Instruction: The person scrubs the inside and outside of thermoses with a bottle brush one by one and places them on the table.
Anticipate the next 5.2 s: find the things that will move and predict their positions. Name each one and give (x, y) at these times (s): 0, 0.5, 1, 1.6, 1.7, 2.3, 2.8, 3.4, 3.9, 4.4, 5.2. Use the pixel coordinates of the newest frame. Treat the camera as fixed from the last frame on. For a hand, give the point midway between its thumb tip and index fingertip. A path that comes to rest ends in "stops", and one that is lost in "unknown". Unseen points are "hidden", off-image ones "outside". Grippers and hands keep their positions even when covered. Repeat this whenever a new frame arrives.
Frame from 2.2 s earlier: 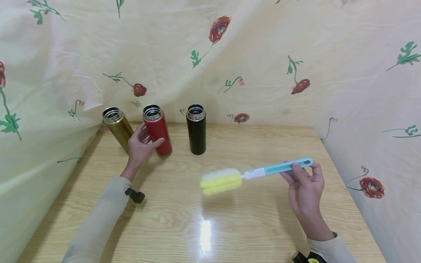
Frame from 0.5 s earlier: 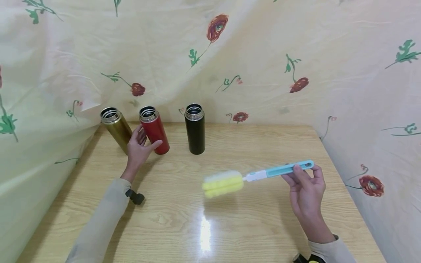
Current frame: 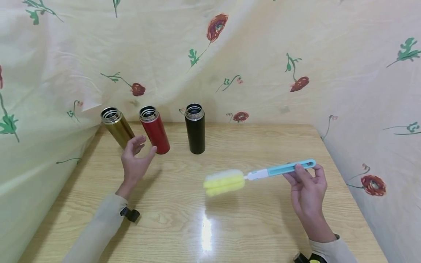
bottle brush with yellow sponge and blue handle: (260, 174) (260, 174) (263, 173) (269, 173) (270, 173) (271, 174) (273, 171) (289, 155) (310, 131) (301, 127) (291, 135)
black thermos: (195, 130) (195, 130) (195, 130) (195, 130) (195, 130) (196, 130) (194, 137) (192, 149) (196, 161) (199, 168) (199, 175)
left hand: (156, 143) (185, 140) (197, 131) (199, 130) (199, 130) (200, 130) (200, 137) (197, 149) (201, 161) (206, 168) (207, 175)
right hand: (309, 164) (309, 163) (313, 163) (317, 166) (317, 166) (319, 167) (323, 164) (344, 145) (374, 119) (367, 110) (351, 111)

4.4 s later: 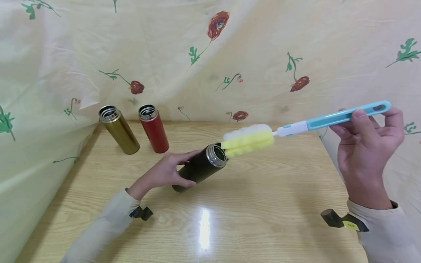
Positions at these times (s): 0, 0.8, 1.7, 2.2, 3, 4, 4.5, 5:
bottle brush with yellow sponge and blue handle: (303, 127) (293, 135) (285, 139) (278, 141) (265, 144) (259, 144) (254, 146) (252, 147)
black thermos: (199, 167) (200, 174) stops
left hand: (206, 167) (207, 175) stops
right hand: (369, 111) (353, 111) (344, 113) (335, 116) (317, 121) (308, 122) (298, 125) (286, 130)

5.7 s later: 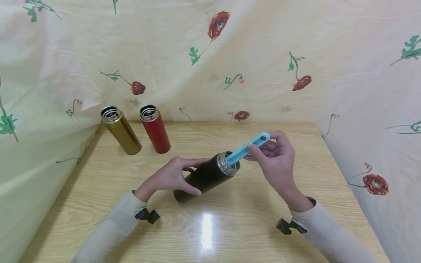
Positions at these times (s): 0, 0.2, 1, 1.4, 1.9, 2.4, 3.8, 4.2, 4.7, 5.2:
right hand: (261, 144) (260, 144) (265, 140) (273, 136) (277, 132) (279, 132) (256, 146) (259, 145) (270, 140) (277, 136)

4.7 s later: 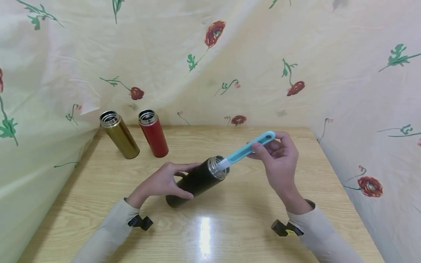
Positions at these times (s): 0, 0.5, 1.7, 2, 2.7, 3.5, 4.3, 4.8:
right hand: (264, 142) (271, 138) (261, 143) (255, 146) (249, 150) (260, 141) (272, 135) (273, 135)

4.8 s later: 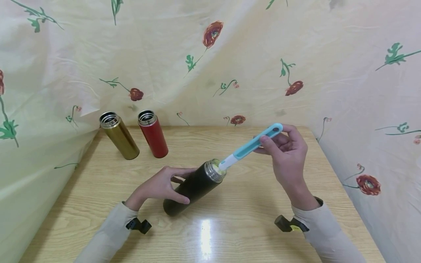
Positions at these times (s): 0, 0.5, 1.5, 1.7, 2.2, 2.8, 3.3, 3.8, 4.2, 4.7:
bottle brush with yellow sponge and blue handle: (243, 150) (241, 152) (233, 153) (233, 153) (235, 153) (238, 152) (241, 150) (244, 149) stops
right hand: (271, 134) (267, 137) (248, 148) (248, 148) (251, 145) (258, 140) (265, 136) (272, 132) stops

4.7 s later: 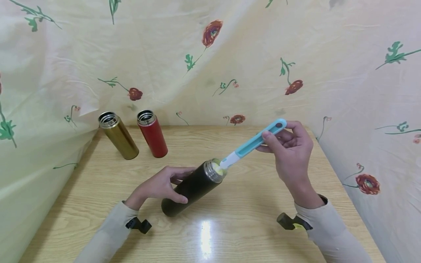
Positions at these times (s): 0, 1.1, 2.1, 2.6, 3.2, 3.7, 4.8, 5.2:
bottle brush with yellow sponge and blue handle: (246, 149) (248, 148) (253, 144) (255, 142) (256, 142) (260, 142) (264, 141) (267, 140)
black thermos: (194, 186) (191, 188) (191, 185) (189, 178) (187, 174) stops
left hand: (201, 183) (198, 185) (198, 182) (196, 178) (194, 174) stops
right hand: (274, 131) (285, 126) (296, 120) (302, 122) (304, 124) (310, 124) (317, 123) (320, 121)

